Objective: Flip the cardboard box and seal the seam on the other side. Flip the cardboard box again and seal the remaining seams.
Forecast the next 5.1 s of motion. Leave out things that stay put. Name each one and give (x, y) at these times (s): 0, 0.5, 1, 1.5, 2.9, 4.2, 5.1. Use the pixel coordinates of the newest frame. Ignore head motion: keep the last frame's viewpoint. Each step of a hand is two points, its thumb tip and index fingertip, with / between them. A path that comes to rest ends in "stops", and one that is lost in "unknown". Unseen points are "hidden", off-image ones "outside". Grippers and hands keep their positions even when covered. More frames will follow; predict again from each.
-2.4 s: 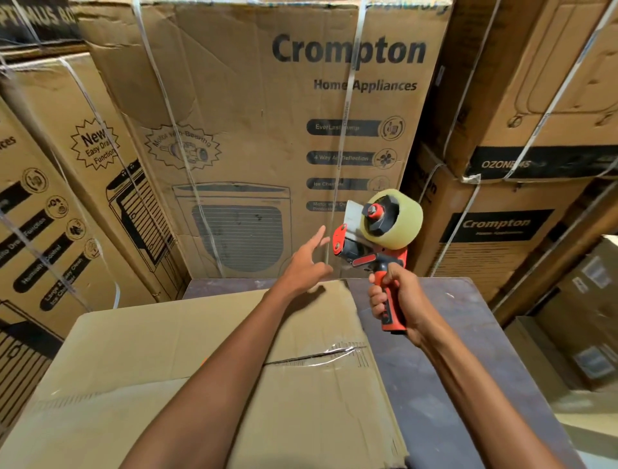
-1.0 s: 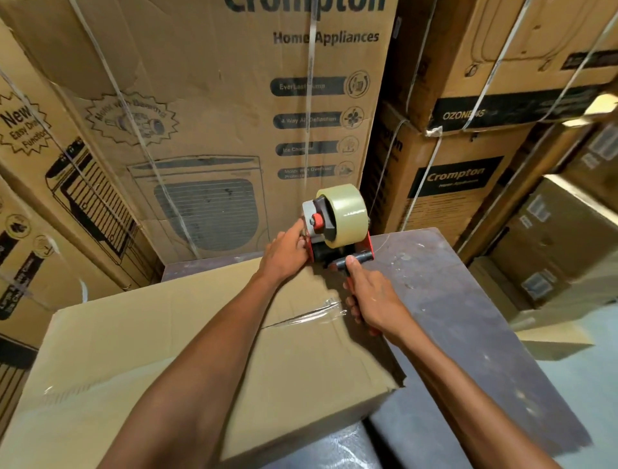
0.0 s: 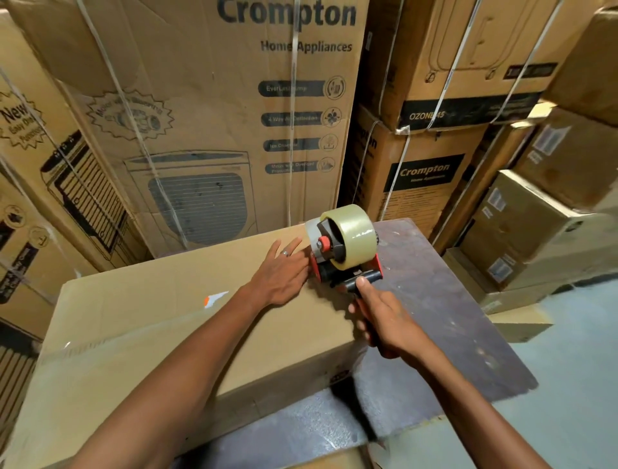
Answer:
red tape dispenser with tape roll: (348, 261) (354, 271) (383, 311) (416, 353) (478, 380) (551, 379) (449, 343)
left hand: (307, 265)/(317, 257) (306, 265)/(311, 260) (310, 272)/(319, 255) (341, 325)/(351, 301) (349, 356)/(334, 288) (348, 356)/(360, 308) (338, 365)/(386, 343)
right hand: (359, 276)/(350, 317) (364, 279)/(363, 325) (394, 325)/(389, 368) (424, 363)/(418, 415) (423, 421)/(414, 343) (510, 305)/(523, 331) (411, 378)/(406, 367)

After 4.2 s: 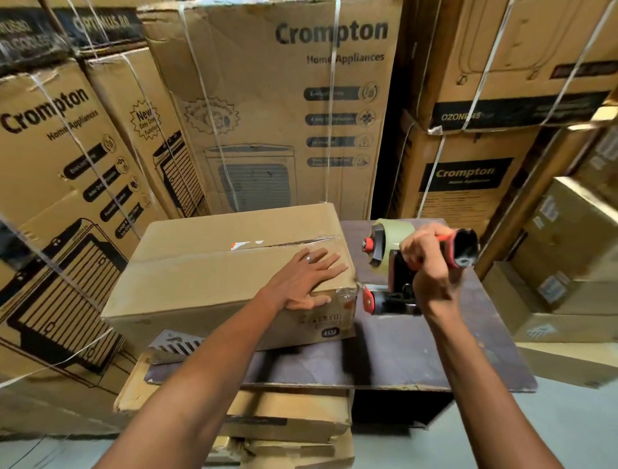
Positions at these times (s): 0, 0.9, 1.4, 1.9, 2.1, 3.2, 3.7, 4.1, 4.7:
plain brown cardboard box: (234, 276) (234, 276) (234, 276) (234, 276) (234, 276) (242, 271) (281, 238) (303, 241) (289, 241)
red tape dispenser with tape roll: (406, 269) (431, 315) (414, 310) stops
left hand: (329, 299)/(346, 265) (320, 305)/(360, 293) (302, 257)/(294, 235) (305, 257)/(297, 238) (306, 254)/(300, 233) (358, 288)/(330, 242) (293, 302)/(306, 257) (256, 284)/(277, 254) (349, 284)/(313, 254)
right hand: (416, 237)/(419, 254) (393, 342)/(393, 336) (318, 262)/(318, 254) (312, 230)/(318, 212) (312, 230)/(319, 211) (319, 202)/(319, 215) (364, 221)/(356, 235) (361, 251)/(349, 259) (366, 259)/(344, 282)

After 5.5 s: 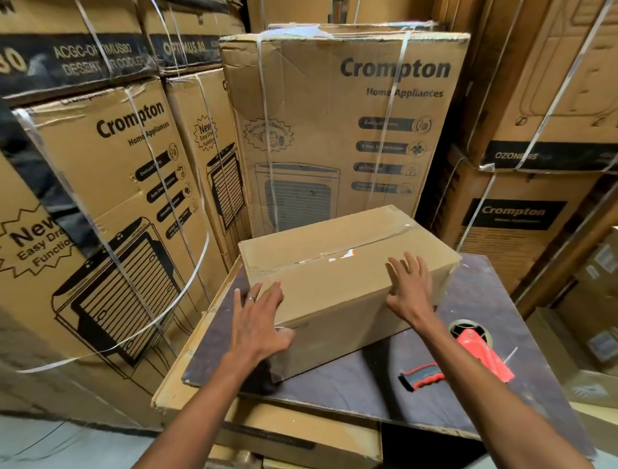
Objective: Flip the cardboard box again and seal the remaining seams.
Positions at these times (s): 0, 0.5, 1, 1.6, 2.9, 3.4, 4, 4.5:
plain brown cardboard box: (346, 285) (308, 286) (300, 287) (288, 288) stops
red tape dispenser with tape roll: (469, 356) (469, 356) (469, 356) (469, 356) (471, 353) (459, 265) (430, 182) (419, 177)
left hand: (291, 333)/(281, 290) (227, 317)/(224, 271) (295, 303)/(306, 271) (363, 269)/(366, 251) (362, 272)/(365, 256) (368, 253)/(367, 236) (397, 207)/(396, 189) (375, 211)/(370, 201)
right hand: (393, 303)/(394, 267) (333, 319)/(338, 286) (362, 265)/(370, 268) (372, 266)/(386, 250) (417, 369)/(425, 378) (444, 280)/(445, 287) (433, 199)/(422, 205) (423, 192)/(414, 201)

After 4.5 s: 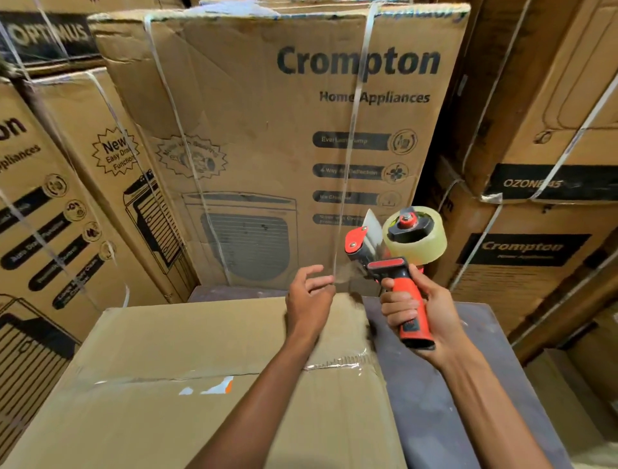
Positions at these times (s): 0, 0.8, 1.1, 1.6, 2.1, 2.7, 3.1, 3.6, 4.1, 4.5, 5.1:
plain brown cardboard box: (208, 392) (208, 392) (208, 392) (208, 392) (208, 392) (208, 392) (208, 392) (208, 392) (195, 409) (218, 365) (216, 366)
red tape dispenser with tape roll: (396, 261) (369, 263) (365, 275) (364, 281) (363, 289) (366, 325) (378, 384) (379, 392) (377, 383) (365, 323) (362, 325)
left hand: (332, 291)/(325, 270) (341, 274)/(329, 241) (328, 284)/(339, 255) (323, 305)/(338, 294) (323, 309)/(331, 313) (324, 309)/(315, 316) (333, 307)/(346, 306) (335, 373)/(355, 354) outside/(336, 385) (341, 439)/(334, 327) (341, 436)/(336, 328)
right hand: (405, 265)/(390, 285) (374, 275)/(366, 301) (366, 292)/(358, 318) (372, 300)/(350, 334) (368, 309)/(352, 346) (375, 350)/(364, 404) (385, 434)/outside (389, 445)/outside (386, 430)/outside (374, 344)/(363, 399) (373, 347)/(366, 402)

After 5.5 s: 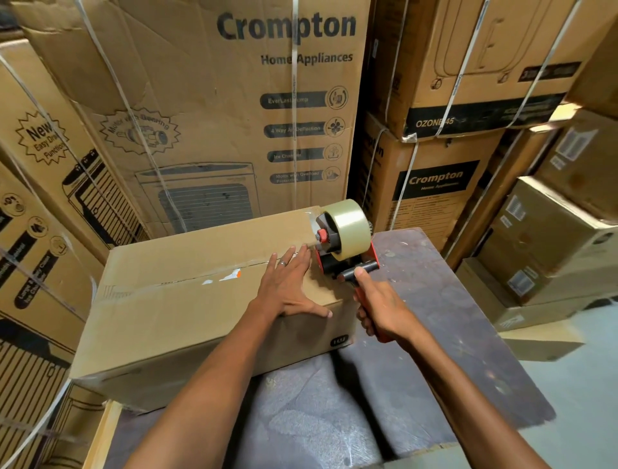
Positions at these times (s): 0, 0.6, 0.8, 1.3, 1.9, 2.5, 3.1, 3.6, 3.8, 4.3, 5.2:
red tape dispenser with tape roll: (346, 251) (364, 279) (362, 272) (365, 276) (365, 267) (362, 279) (405, 306) (427, 299) (420, 310) (433, 310) (417, 325)
left hand: (331, 314)/(309, 245) (329, 318)/(321, 246) (327, 318)/(334, 256) (330, 317)/(325, 238) (331, 313)/(334, 254) (334, 313)/(327, 259) (332, 313)/(341, 258) (331, 313)/(361, 283) (328, 313)/(365, 289) (337, 315)/(361, 302) (348, 306)/(354, 283)
right hand: (359, 266)/(359, 307) (379, 295)/(377, 334) (374, 293)/(389, 315) (375, 301)/(388, 314) (352, 300)/(357, 275) (364, 262)/(369, 288) (414, 265)/(424, 285) (422, 250)/(435, 270) (392, 278)/(403, 292) (377, 309)/(393, 316) (368, 279)/(361, 242)

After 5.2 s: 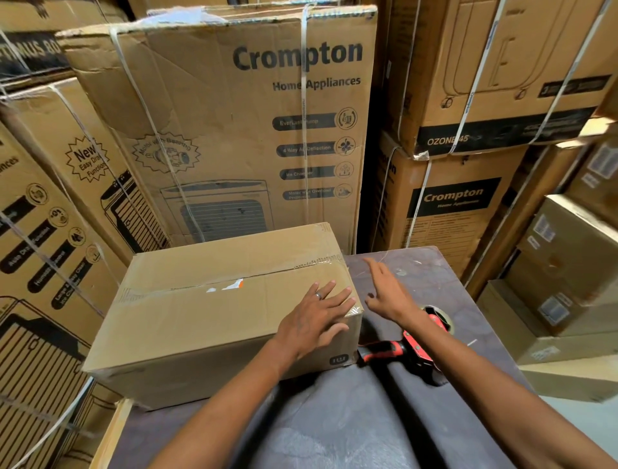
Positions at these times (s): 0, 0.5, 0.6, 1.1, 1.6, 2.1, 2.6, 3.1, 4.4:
plain brown cardboard box: (227, 309) (227, 310) (228, 309) (233, 294) (265, 308) (265, 306) (265, 306) (265, 306) (238, 372)
left hand: (345, 325)/(352, 301) (339, 329)/(350, 305) (334, 332)/(347, 308) (285, 356)/(299, 332) (211, 391)/(225, 355) (221, 357)/(224, 332) (219, 356)/(224, 330) (220, 353)/(224, 330) (161, 406)/(162, 382)
right hand: (370, 299)/(364, 260) (346, 305)/(331, 263) (344, 311)/(330, 266) (321, 342)/(314, 291) (265, 393)/(280, 342) (269, 412)/(251, 349) (286, 384)/(304, 325) (319, 325)/(350, 301) (292, 393)/(315, 367)

